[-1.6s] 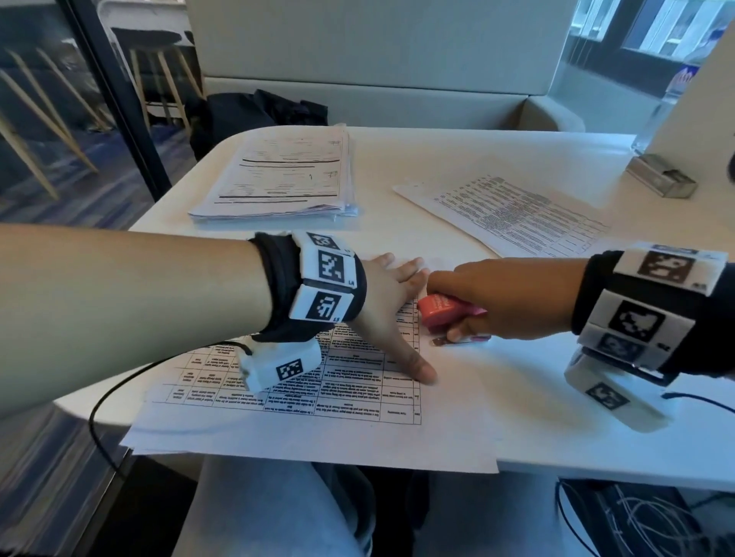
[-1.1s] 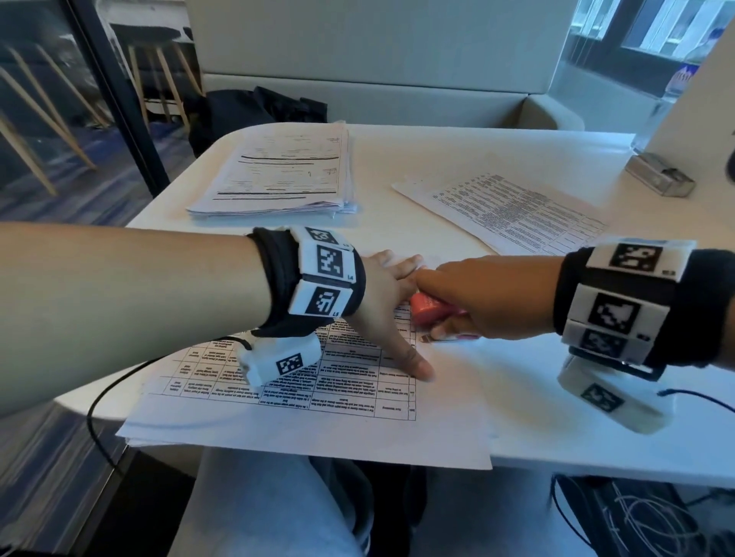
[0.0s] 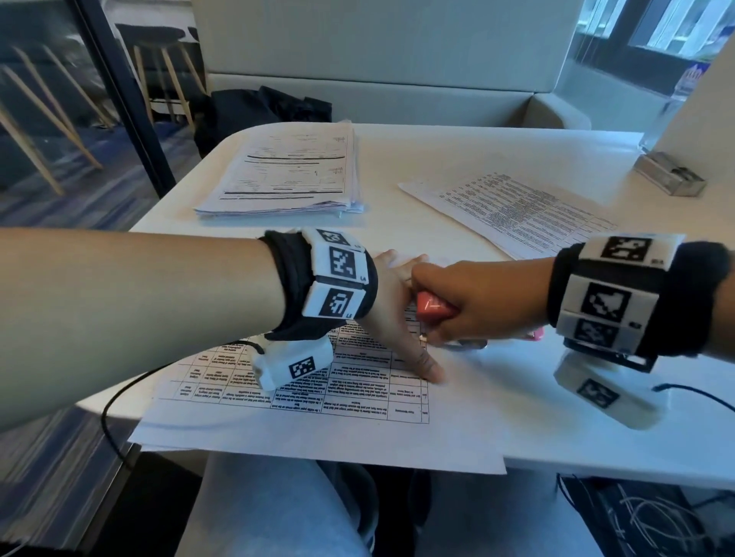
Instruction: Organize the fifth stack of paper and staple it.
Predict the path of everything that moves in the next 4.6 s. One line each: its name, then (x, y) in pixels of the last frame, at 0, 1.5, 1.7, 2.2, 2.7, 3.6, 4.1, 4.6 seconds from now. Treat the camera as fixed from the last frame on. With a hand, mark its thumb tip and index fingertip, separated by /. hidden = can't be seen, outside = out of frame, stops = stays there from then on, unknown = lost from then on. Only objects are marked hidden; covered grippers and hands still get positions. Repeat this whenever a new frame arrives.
red stapler: (457, 315) (527, 308) (526, 303) (529, 301) (528, 306) (529, 308) (523, 306) hidden
left hand: (446, 375)/(452, 281) (425, 362)/(435, 279) (446, 337)/(451, 297) (485, 349)/(490, 345) (488, 338)/(484, 342) (476, 338)/(503, 342) (474, 323)/(470, 321) unknown
right hand: (423, 337)/(416, 304) (454, 320)/(477, 299) (456, 310)/(480, 292) (480, 287)/(473, 290) (478, 282)/(455, 281) (480, 296)/(473, 290) (462, 309)/(464, 287) unknown

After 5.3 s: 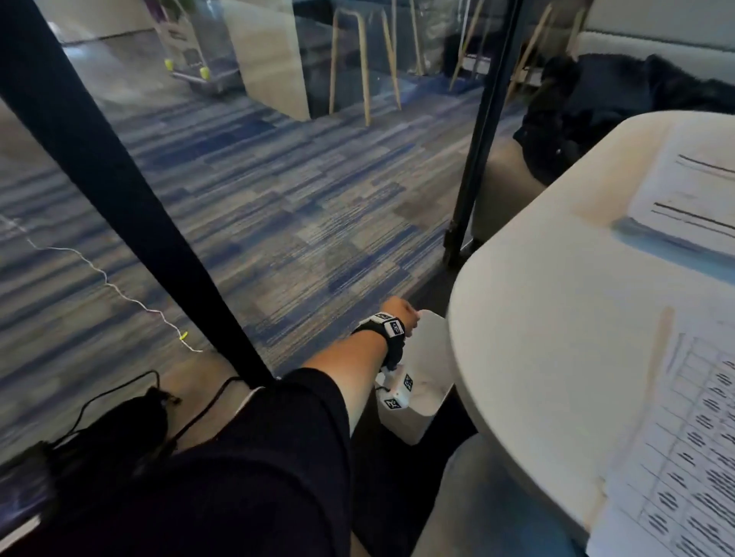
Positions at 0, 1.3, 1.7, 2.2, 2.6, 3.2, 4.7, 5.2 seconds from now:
stack of printed table sheets: (683, 454) (683, 454) (683, 454) outside outside stops

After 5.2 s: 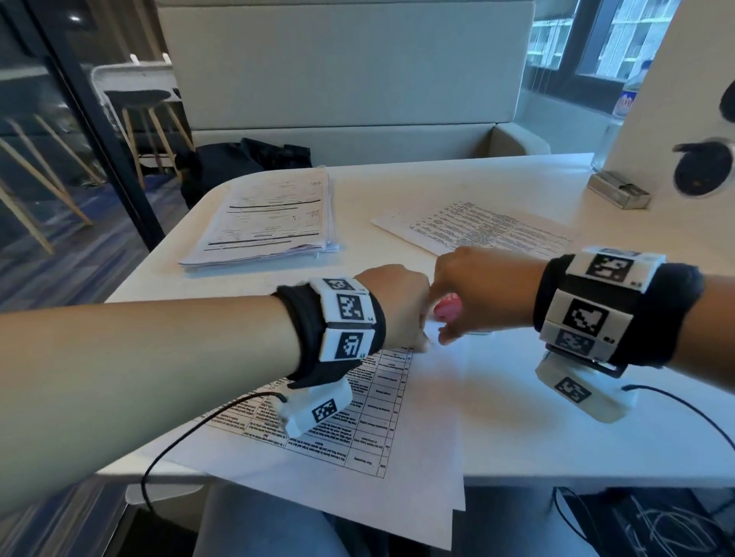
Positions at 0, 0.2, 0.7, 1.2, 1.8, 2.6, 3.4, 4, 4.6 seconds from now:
red stapler: (452, 308) (452, 316) (452, 316) (452, 316) (452, 316) (452, 316) (452, 316) (513, 319) (489, 303)
stack of printed table sheets: (327, 396) (327, 396) (327, 396) (327, 396) (327, 396) (327, 396) (327, 396) (311, 397) (300, 422)
left hand: (441, 341)/(420, 335) (449, 340)/(418, 321) (391, 294)/(378, 306) unknown
right hand: (431, 340)/(411, 315) (431, 355)/(421, 328) (431, 355)/(416, 326) unknown

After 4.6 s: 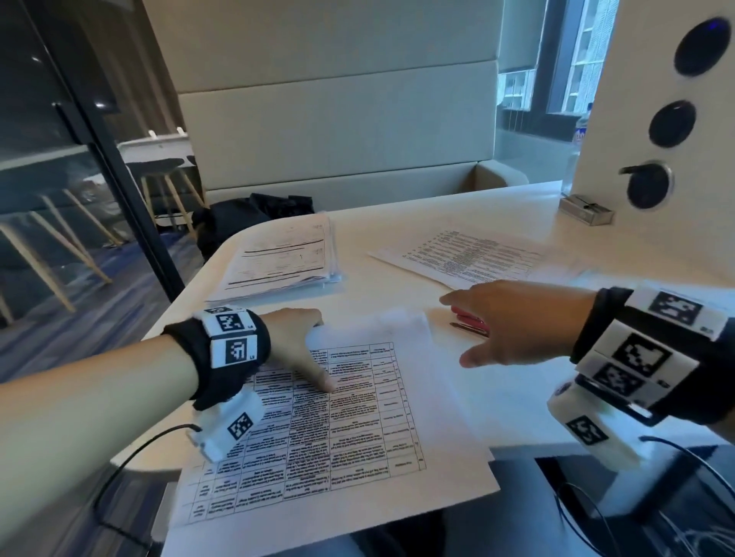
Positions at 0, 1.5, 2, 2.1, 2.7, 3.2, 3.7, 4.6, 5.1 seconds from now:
red stapler: (471, 318) (471, 318) (471, 318) (471, 318) (471, 318) (490, 308) outside (473, 118) (414, 323)
stack of printed table sheets: (316, 425) (347, 231) (351, 220) (348, 221) (360, 243) (338, 252) (379, 236) (347, 231) (272, 206)
left hand: (340, 385)/(324, 324) (280, 212)/(273, 185) (280, 203)/(275, 171) (285, 199)/(273, 171) (303, 245)/(302, 219) (288, 240)/(285, 216) (328, 230)/(342, 216) (296, 220)/(307, 221) (236, 200)/(215, 201)
right hand: (454, 357)/(438, 290) (381, 181)/(401, 203) (388, 175)/(392, 179) (386, 177)/(390, 177) (385, 248)/(404, 230) (453, 296)/(473, 292) outside (446, 78)/(465, 77) (401, 329)/(393, 324)

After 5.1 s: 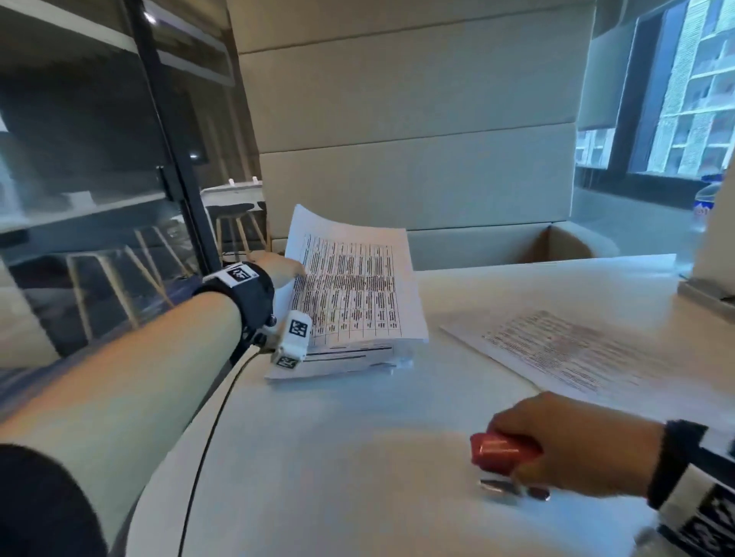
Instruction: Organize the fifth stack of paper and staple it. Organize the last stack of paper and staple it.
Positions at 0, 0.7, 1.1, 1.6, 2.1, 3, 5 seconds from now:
red stapler: (517, 455) (527, 481) (527, 481) (527, 481) (527, 481) (527, 481) (628, 459)
stack of printed table sheets: (348, 285) (359, 334) (354, 342) stops
loose stack of printed table sheets: (580, 358) (580, 358) (580, 358) (577, 376) (573, 349) (521, 318) (497, 429)
left hand: (308, 271)/(286, 269) (330, 319)/(316, 302) (459, 332)/(436, 310) (483, 336)/(469, 327) (480, 324)/(485, 312) (422, 307)/(424, 295) (396, 407)/(394, 392)
right hand: (507, 474)/(494, 462) (497, 484)/(470, 442) (586, 425)/(558, 388) (639, 465)/(588, 430) (647, 467)/(599, 439) (676, 350)/(660, 334) (634, 451)/(596, 433)

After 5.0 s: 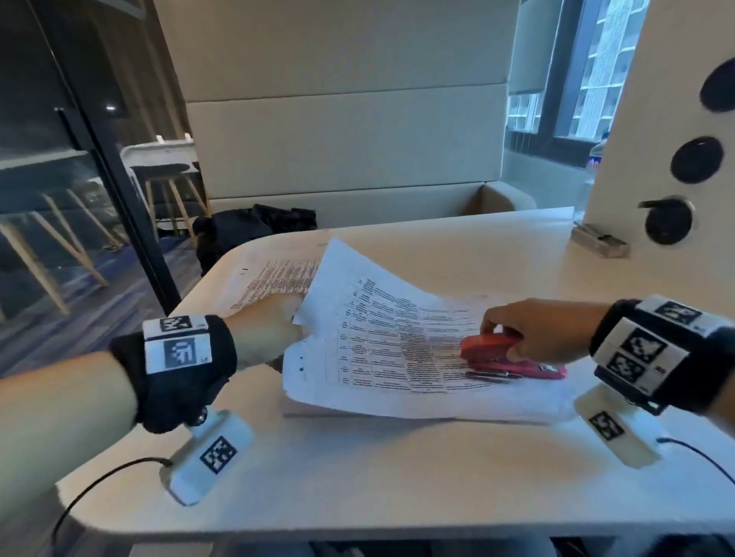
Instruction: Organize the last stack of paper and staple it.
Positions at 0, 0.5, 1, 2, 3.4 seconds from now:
red stapler: (508, 358) (511, 350) (505, 326) (522, 356) (493, 412)
loose stack of printed table sheets: (408, 345) (367, 389) (383, 405) (382, 429) (382, 429)
right hand: (506, 347)/(482, 338) (514, 342)/(487, 333) (517, 324)/(494, 314) (503, 385)/(507, 340) (477, 439)/(476, 413)

